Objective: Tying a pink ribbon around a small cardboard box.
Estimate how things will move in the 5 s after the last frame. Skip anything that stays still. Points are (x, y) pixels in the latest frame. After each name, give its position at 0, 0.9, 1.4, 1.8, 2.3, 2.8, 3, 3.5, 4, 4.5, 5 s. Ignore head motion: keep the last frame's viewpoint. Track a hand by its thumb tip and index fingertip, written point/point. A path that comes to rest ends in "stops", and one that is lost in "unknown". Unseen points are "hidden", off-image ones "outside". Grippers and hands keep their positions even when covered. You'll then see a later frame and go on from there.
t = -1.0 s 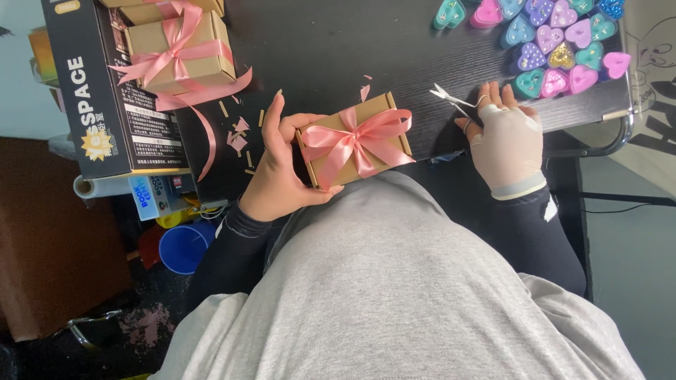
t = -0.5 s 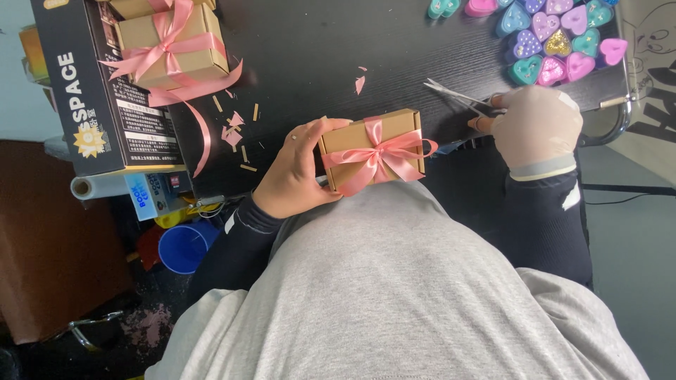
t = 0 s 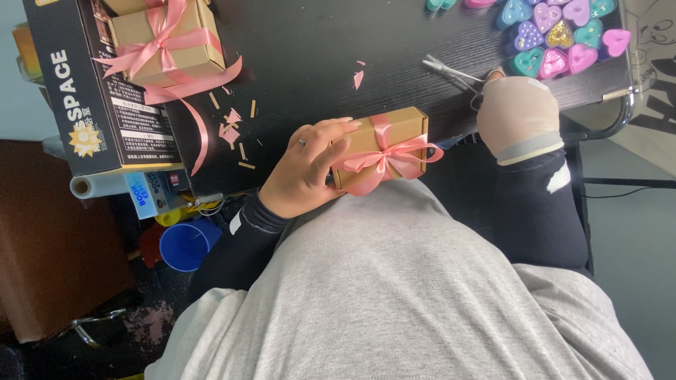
small cardboard box with pink bow: (380, 151) (385, 163) (387, 160) (433, 150) (546, 108) (478, 124) (431, 124) (172, 16) outside outside outside
small silver scissors: (463, 77) (508, 55) stops
left hand: (362, 186)/(345, 135) (357, 196)/(350, 127) (360, 197)/(343, 115) (394, 200)/(381, 86) (423, 139)/(388, 63) (360, 165)/(301, 101) (331, 135)/(261, 84) (305, 129)/(284, 99) (296, 127)/(292, 107) (310, 129)/(310, 117) (352, 192)/(353, 189)
right hand: (487, 99)/(497, 97) (390, 165)/(386, 122) (412, 155)/(404, 100) (436, 190)/(463, 109) (524, 157)/(592, 81) (478, 166)/(510, 82) (441, 165)/(459, 83) (246, 73)/outside (188, 48)/outside (327, 29)/outside (458, 156)/(465, 162)

